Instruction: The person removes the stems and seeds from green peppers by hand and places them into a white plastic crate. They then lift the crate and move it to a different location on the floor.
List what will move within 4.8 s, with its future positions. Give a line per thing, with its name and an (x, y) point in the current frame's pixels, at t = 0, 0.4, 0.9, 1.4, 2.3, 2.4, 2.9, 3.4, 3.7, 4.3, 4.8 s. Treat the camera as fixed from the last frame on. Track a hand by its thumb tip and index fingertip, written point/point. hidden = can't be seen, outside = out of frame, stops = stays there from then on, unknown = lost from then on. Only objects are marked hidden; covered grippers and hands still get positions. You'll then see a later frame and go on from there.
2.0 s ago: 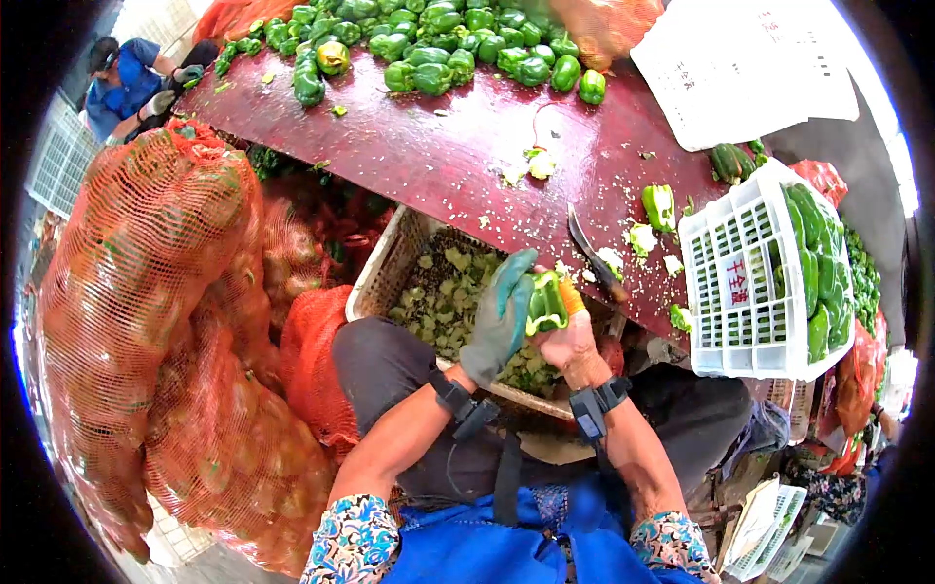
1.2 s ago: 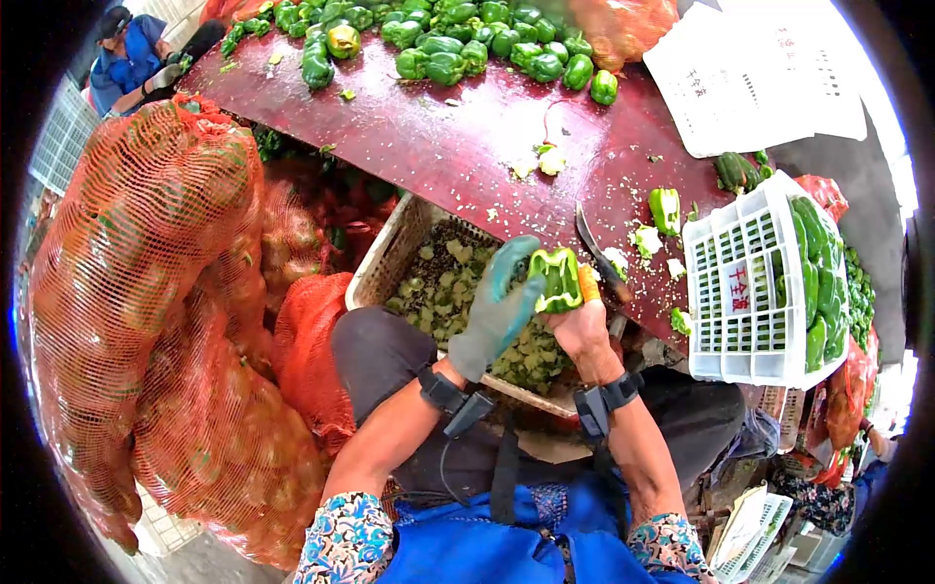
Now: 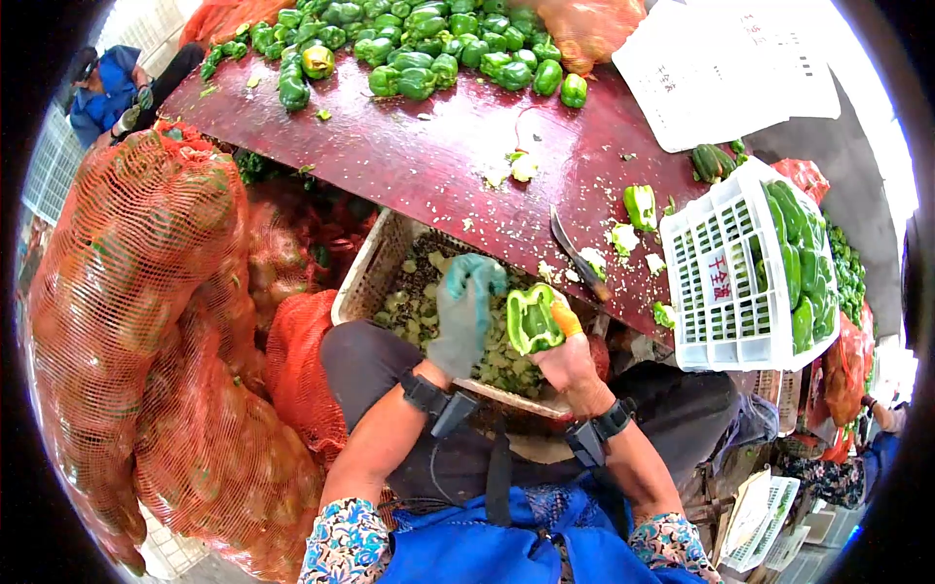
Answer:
hollow green pepper half: (533, 318) (554, 309) (819, 293) (823, 251) hidden hidden hidden hidden hidden hidden hidden
green pepper half with pale core: (640, 207) (640, 207) (640, 207) (640, 207) (640, 209) (645, 198) (516, 296) (519, 295) (519, 294) (501, 311) (500, 316)
left hand: (489, 267)/(497, 273) (519, 286)/(517, 256) (519, 300)/(520, 290) (524, 308)/(527, 297) (532, 298)/(536, 282) (531, 293)/(534, 278) (507, 273)/(525, 256) (515, 273)/(532, 256) (505, 267)/(524, 253) (498, 287)/(504, 267) (493, 287)/(503, 273)
right hand: (556, 302)/(540, 285) (585, 296)/(566, 275) (828, 295)/(834, 270) (826, 240)/(831, 227) (641, 218)/(646, 218) (646, 210)/(649, 212) (542, 321)/(540, 298) (527, 324)/(539, 296) (518, 309)/(535, 283) (506, 308)/(506, 287) (502, 308)/(501, 295)

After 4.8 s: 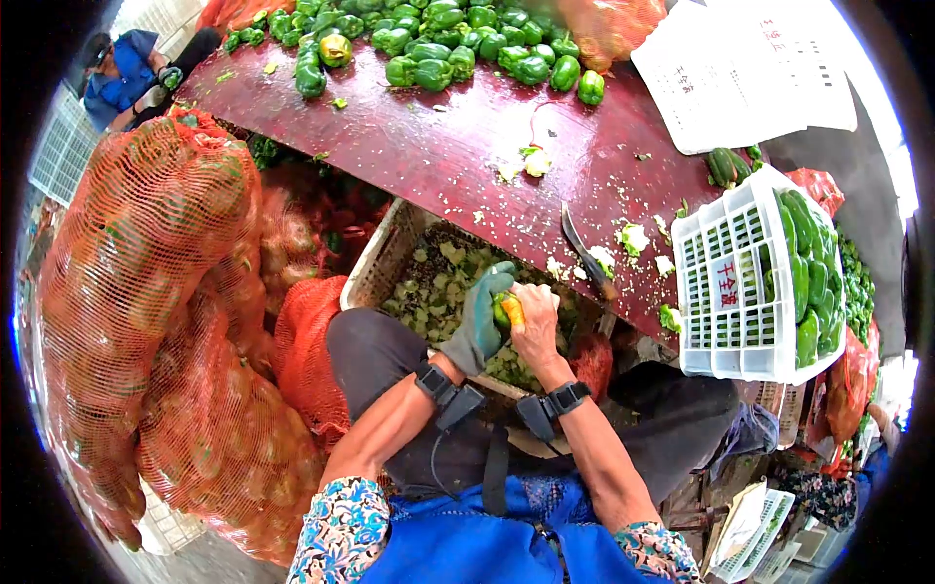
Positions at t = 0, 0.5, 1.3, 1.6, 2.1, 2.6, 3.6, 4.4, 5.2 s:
green pepper half with pale core: (505, 310) (519, 309) (517, 277) (509, 294) (513, 328) (510, 307) (511, 299) (501, 284) (513, 294)
left hand: (500, 281)/(511, 267) (517, 281)/(531, 258) (540, 301)/(551, 262) (508, 272)/(520, 249) (527, 301)/(540, 298) (508, 274)/(530, 259) (505, 269)/(525, 245) (510, 279)/(505, 235) (503, 266)/(511, 240)
right hand: (509, 302)/(508, 289) (529, 283)/(524, 276) (585, 275)/(555, 267) (543, 275)/(543, 264) (534, 335)/(528, 323) (543, 304)/(538, 290) (562, 287)/(565, 284) (542, 282)/(536, 283) (553, 274)/(522, 276)

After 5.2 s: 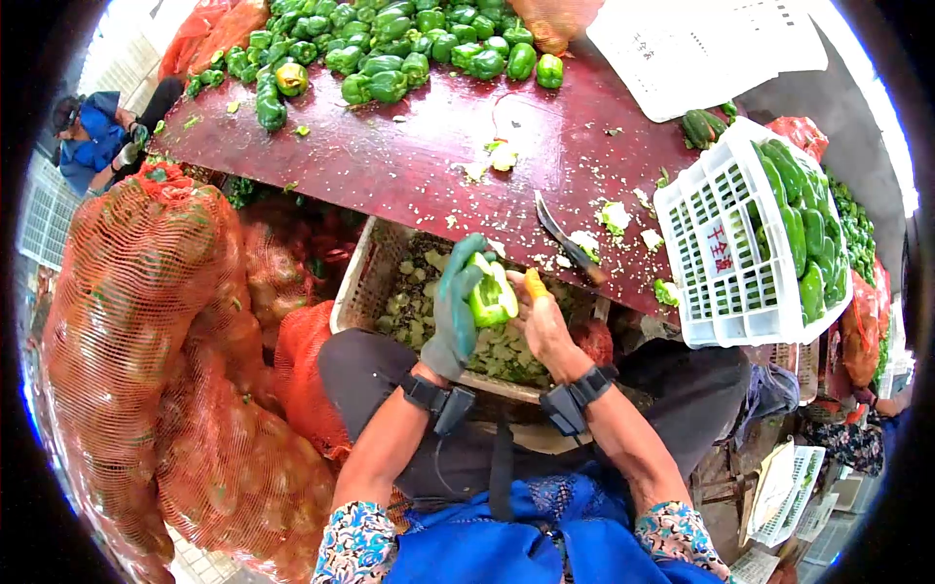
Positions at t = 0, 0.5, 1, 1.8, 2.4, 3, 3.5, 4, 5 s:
green pepper half with pale core: (491, 295) (507, 286) (497, 283) (504, 231) stops
pepper stem piece with white core: (614, 218) (614, 218) (614, 218) (610, 214) (566, 236) (505, 270) (497, 271) (515, 286) hidden
left hand: (474, 268)/(481, 241) (506, 286)/(498, 248) (491, 275)/(491, 255) (504, 235)/(482, 204) (508, 245)/(471, 210) (488, 273)/(499, 259) (491, 276)/(494, 268) (500, 293)/(505, 287) (501, 286)/(503, 269)
right hand: (532, 267)/(502, 274) (522, 299)/(527, 282) (531, 290)/(530, 270) (605, 220)/(615, 198) (592, 232)/(576, 207) (507, 292)/(505, 251) (504, 279)/(507, 259) (516, 293)/(515, 277) (512, 171)/(525, 161)

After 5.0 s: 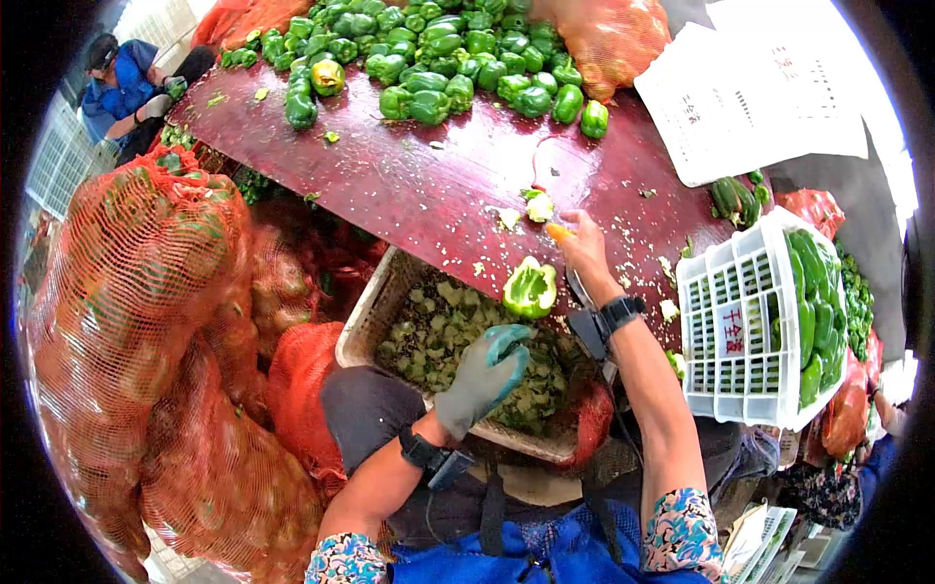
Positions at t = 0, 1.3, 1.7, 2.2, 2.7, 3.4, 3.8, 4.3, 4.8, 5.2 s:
round pepper core with green rim: (539, 206) (528, 328) (533, 355) (554, 374) hidden hidden hidden hidden hidden hidden
small green pepper top with stem: (676, 364) (676, 364) (676, 364) (676, 364) (670, 374) (633, 361) (556, 379) (544, 366) (548, 354) (602, 359)
left hand: (528, 352)/(530, 333) (521, 336)/(535, 319) (545, 370)/(547, 346) (557, 396)/(570, 364) (527, 378)/(534, 360) (565, 389)/(569, 367) (544, 377)/(553, 370) (547, 395)/(547, 355) (538, 351)/(544, 354) (533, 359)/(540, 350)
right hand: (550, 227)/(563, 217) (527, 332)/(535, 320) (546, 349)/(554, 345) (596, 359)/(587, 370) (682, 345)/(676, 347) (626, 380)/(638, 347) (552, 396)/(560, 354) (551, 374)/(564, 359) (555, 347)/(551, 346) (606, 349)/(599, 351)

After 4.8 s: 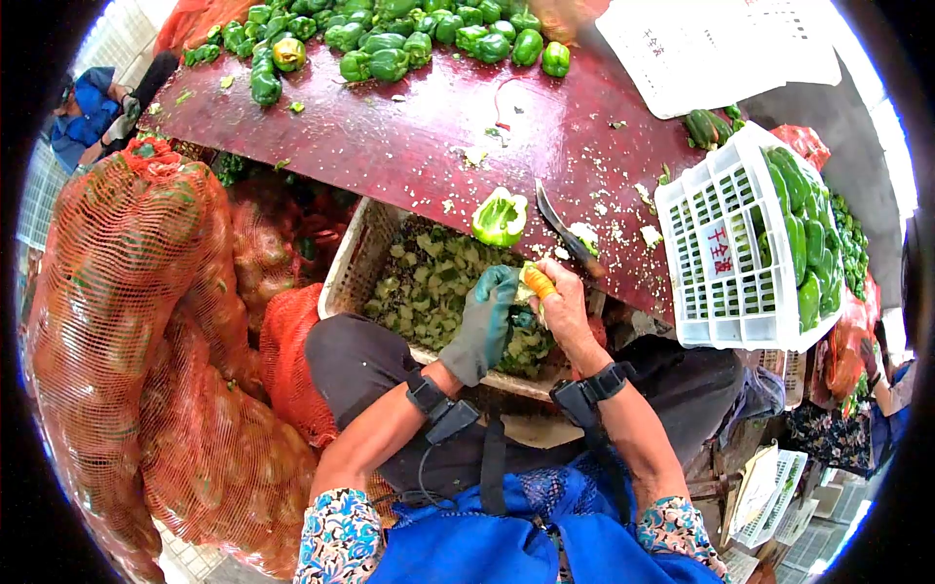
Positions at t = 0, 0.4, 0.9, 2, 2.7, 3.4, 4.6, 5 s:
green pepper half with pale core: (500, 218) (500, 218) (500, 218) (500, 218) (500, 218) (500, 218) (716, 187) (856, 214)
small green pepper top with stem: (527, 285) (584, 285) (502, 291) hidden hidden hidden hidden hidden
left hand: (512, 275)/(519, 279) (508, 286)/(516, 278) (510, 290)/(504, 274) (650, 172)/(667, 190) (756, 195)/(764, 204) (569, 244)/(573, 251) (733, 154)/(720, 167) (852, 198)/(844, 170)
right hand: (531, 271)/(527, 272) (583, 267)/(576, 271) (505, 284)/(503, 270) (709, 200)/(702, 200) (831, 166)/(824, 160) (763, 187)/(752, 175) (753, 177)/(734, 165) (870, 205)/(864, 200)

